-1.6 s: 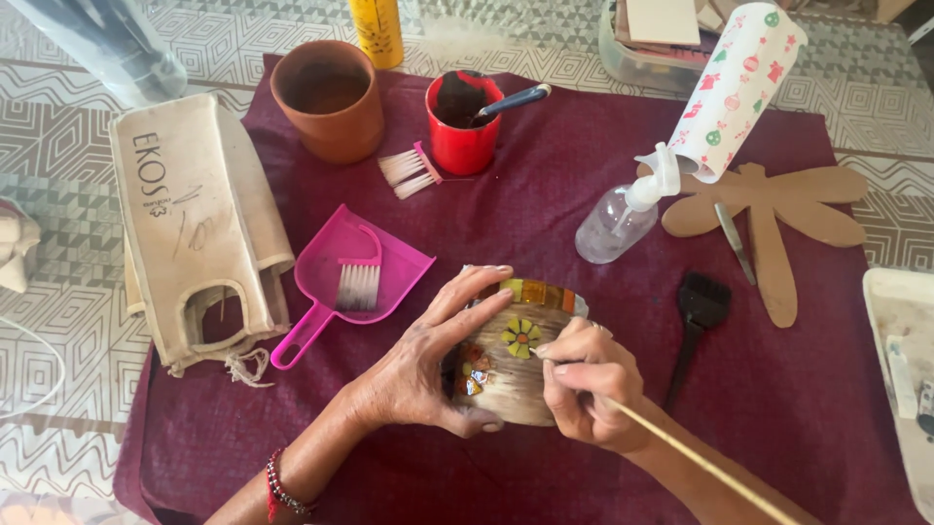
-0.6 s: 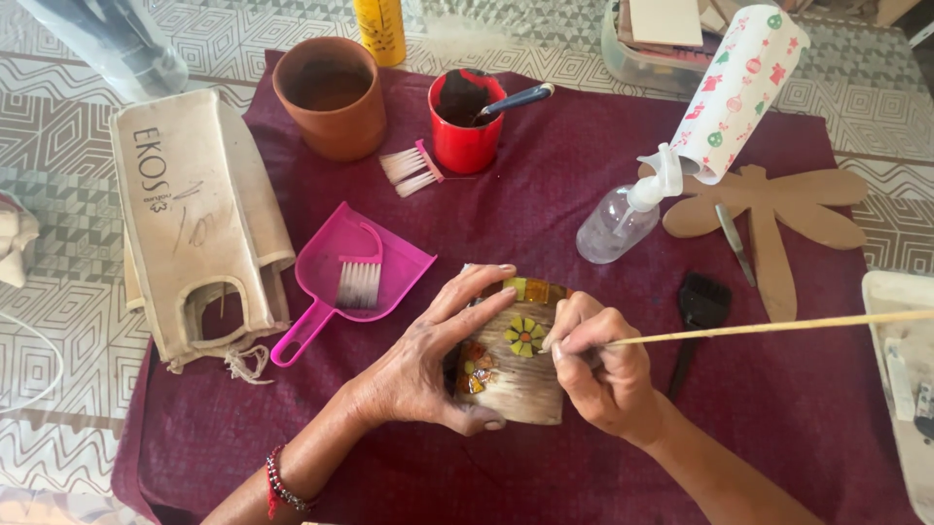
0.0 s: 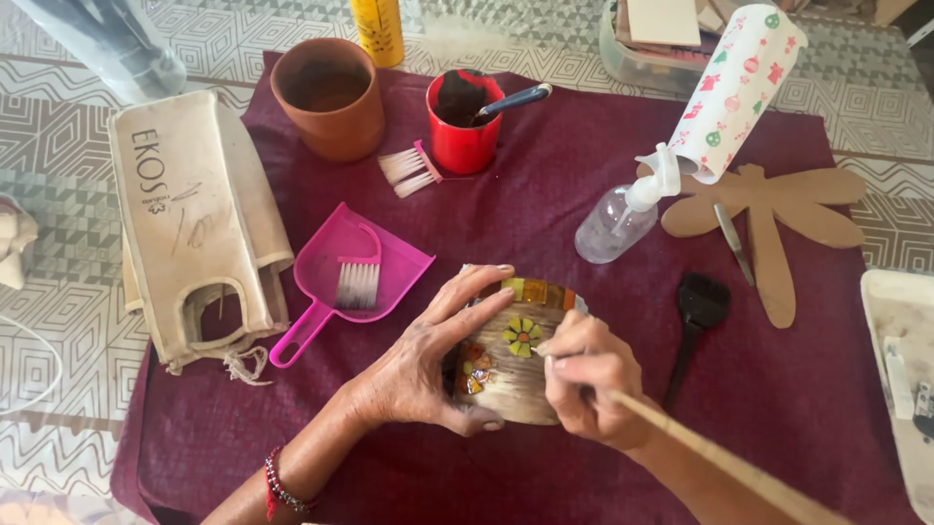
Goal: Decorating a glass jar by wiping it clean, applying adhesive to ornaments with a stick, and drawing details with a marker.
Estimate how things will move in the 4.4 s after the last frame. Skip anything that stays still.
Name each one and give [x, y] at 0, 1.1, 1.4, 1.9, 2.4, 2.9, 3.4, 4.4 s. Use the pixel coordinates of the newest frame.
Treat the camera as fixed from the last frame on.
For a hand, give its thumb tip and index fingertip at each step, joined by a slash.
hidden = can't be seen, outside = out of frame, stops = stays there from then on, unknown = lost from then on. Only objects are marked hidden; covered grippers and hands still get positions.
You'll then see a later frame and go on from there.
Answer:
thin wooden stick: [693, 445] [744, 296] [744, 279] [745, 275] [747, 269] [744, 200] [487, 397] [531, 464]
right hand: [551, 366]/[560, 372] [559, 349]/[571, 349] [565, 339]/[580, 341] [563, 346]/[576, 349] [562, 344]/[574, 346] [600, 317]/[566, 320] [553, 369]/[591, 368] [537, 351]/[563, 394]

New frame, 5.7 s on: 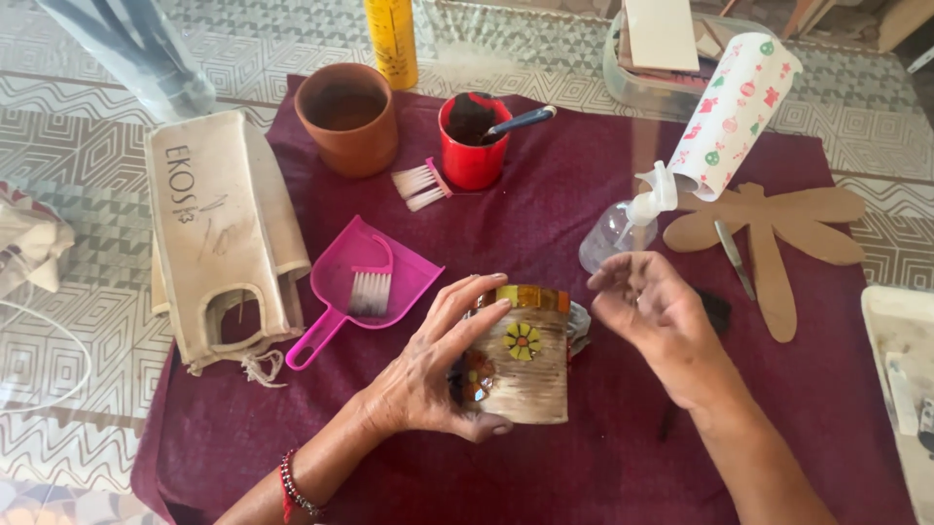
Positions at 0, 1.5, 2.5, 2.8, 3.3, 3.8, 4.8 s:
glass jar decorated with mosaic flowers: [520, 354] [518, 355] [514, 358] [510, 370] [514, 336] stops
beige canvas EKOS bag: [222, 236] [222, 236] [203, 225] [165, 222] [187, 248] [186, 250] [220, 240]
left hand: [509, 425]/[510, 307] [494, 424]/[501, 299] [240, 346]/[240, 334] [185, 235]/[167, 255] [176, 175]/[131, 221] [149, 151]/[106, 207] [248, 157]/[238, 162]
right hand: [600, 302]/[602, 276] [592, 284]/[595, 253] [454, 330]/[443, 280] [423, 344]/[408, 289] [354, 362]/[306, 332] [356, 343]/[322, 332] [271, 256]/[277, 268]

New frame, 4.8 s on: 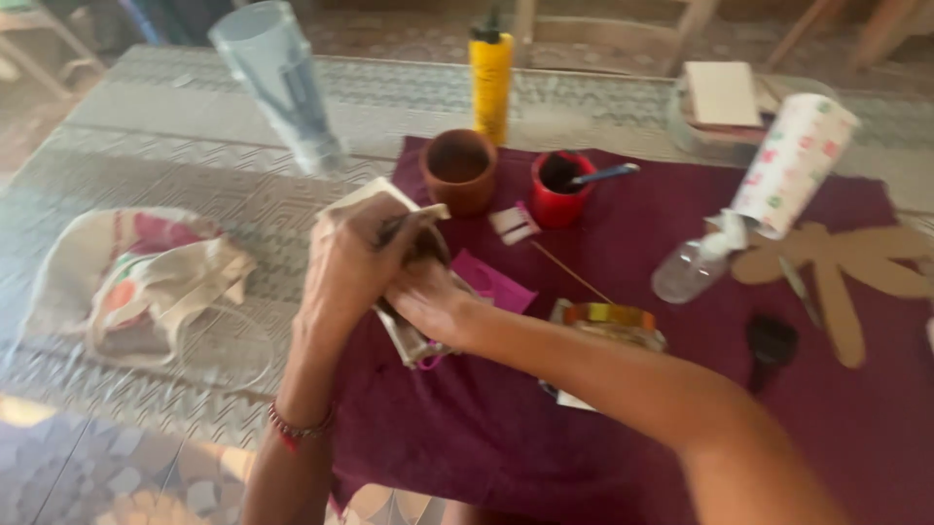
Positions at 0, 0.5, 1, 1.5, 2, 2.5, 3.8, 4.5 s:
beige canvas EKOS bag: [391, 270] [397, 247] [387, 254] [365, 268] [361, 294] [350, 260] [350, 250] [362, 264]
left hand: [432, 215]/[420, 217] [430, 240]/[417, 244] [405, 238]/[396, 247] [378, 238]/[365, 249] [373, 233]/[358, 243] [407, 238]/[394, 247] [385, 239]/[381, 231] [365, 231]/[366, 221]
right hand: [395, 282]/[398, 292] [458, 269]/[460, 279] [459, 270]/[464, 280] [409, 288]/[417, 298] [442, 276]/[432, 269] [395, 292]/[397, 275] [406, 291]/[418, 284] [414, 291]/[421, 272]

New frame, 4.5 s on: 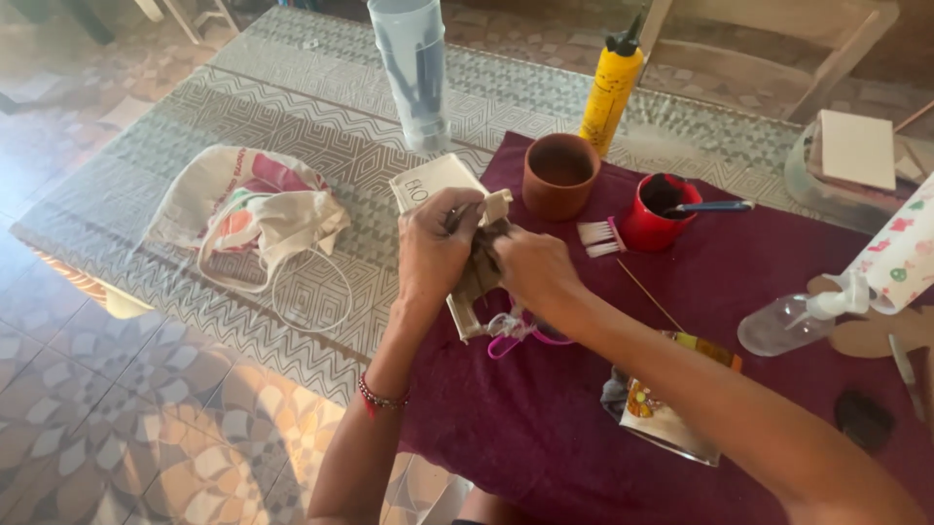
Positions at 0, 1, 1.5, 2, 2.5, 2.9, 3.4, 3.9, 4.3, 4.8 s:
glass jar decorated with mosaic flowers: [674, 404] [674, 404] [684, 395] [686, 394] [686, 393] [682, 391] [707, 392] [727, 390] [713, 389] [701, 392]
teal and white toothbrush: hidden [832, 339] [762, 395] [765, 404] [760, 412] [731, 393] [729, 355] stops
pale gray craft knife: [906, 373] [906, 373] [906, 373] [906, 373] [906, 373] [906, 373] [906, 373] outside [837, 398] [790, 430]
left hand: [479, 209]/[483, 199] [609, 395]/[604, 313] [657, 455]/[670, 331] [655, 450]/[672, 331] [660, 444]/[668, 331] [653, 444]/[671, 329] [685, 472]/[681, 322] [710, 461]/[716, 328] [695, 464]/[716, 333] [690, 464]/[708, 333]
right hand: [493, 278]/[504, 262] [855, 332]/[842, 327] [775, 381]/[765, 381] [745, 387]/[749, 387] [766, 404]/[777, 399] [738, 382]/[740, 379] [845, 377]/[811, 374] [932, 415]/outside [810, 400]/[826, 395] [745, 411]/[766, 418]

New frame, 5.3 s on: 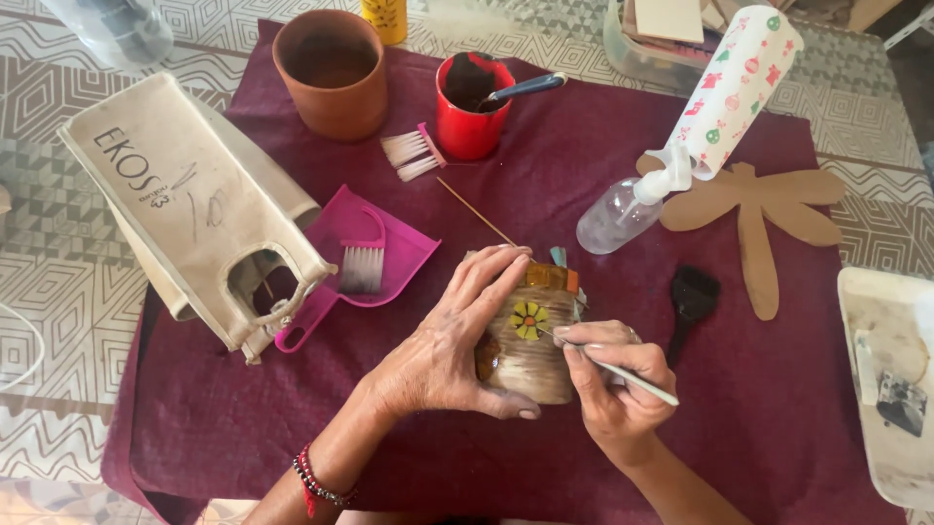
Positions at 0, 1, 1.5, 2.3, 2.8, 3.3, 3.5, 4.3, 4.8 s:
pale gray craft knife: [620, 372] [616, 356] [616, 331] [629, 319] [603, 302] [590, 311] [586, 309] [608, 306] [619, 363]
right hand: [571, 348]/[595, 355] [567, 340]/[587, 341] [569, 327]/[587, 328] [585, 316]/[608, 318] [567, 305]/[574, 299] [553, 316]/[561, 315] [552, 316]/[557, 315] [567, 307]/[585, 311] [564, 345]/[574, 349]

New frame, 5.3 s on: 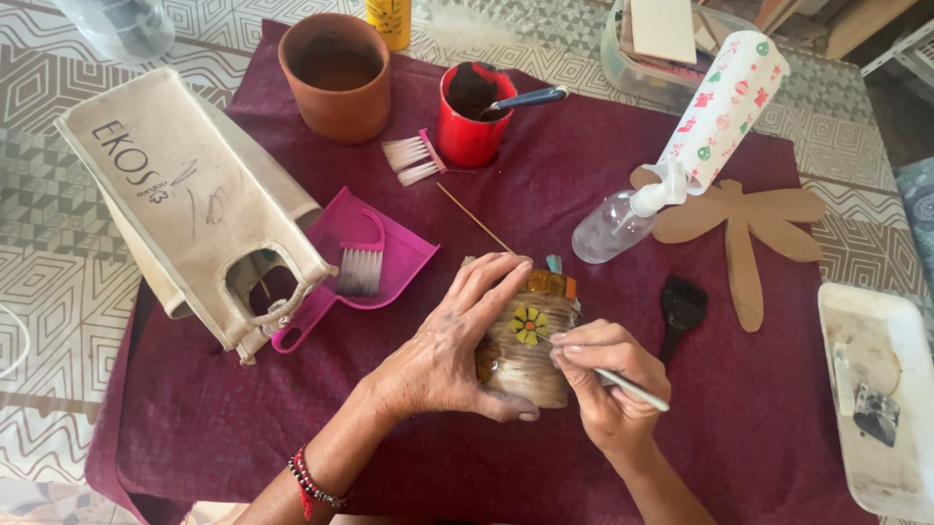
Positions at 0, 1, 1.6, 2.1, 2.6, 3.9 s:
pale gray craft knife: [617, 379] [622, 340] [619, 365] [619, 347] [617, 334] [618, 339]
right hand: [559, 357]/[568, 360] [567, 337]/[573, 339] [563, 347]/[574, 350] [566, 334]/[578, 345] stops

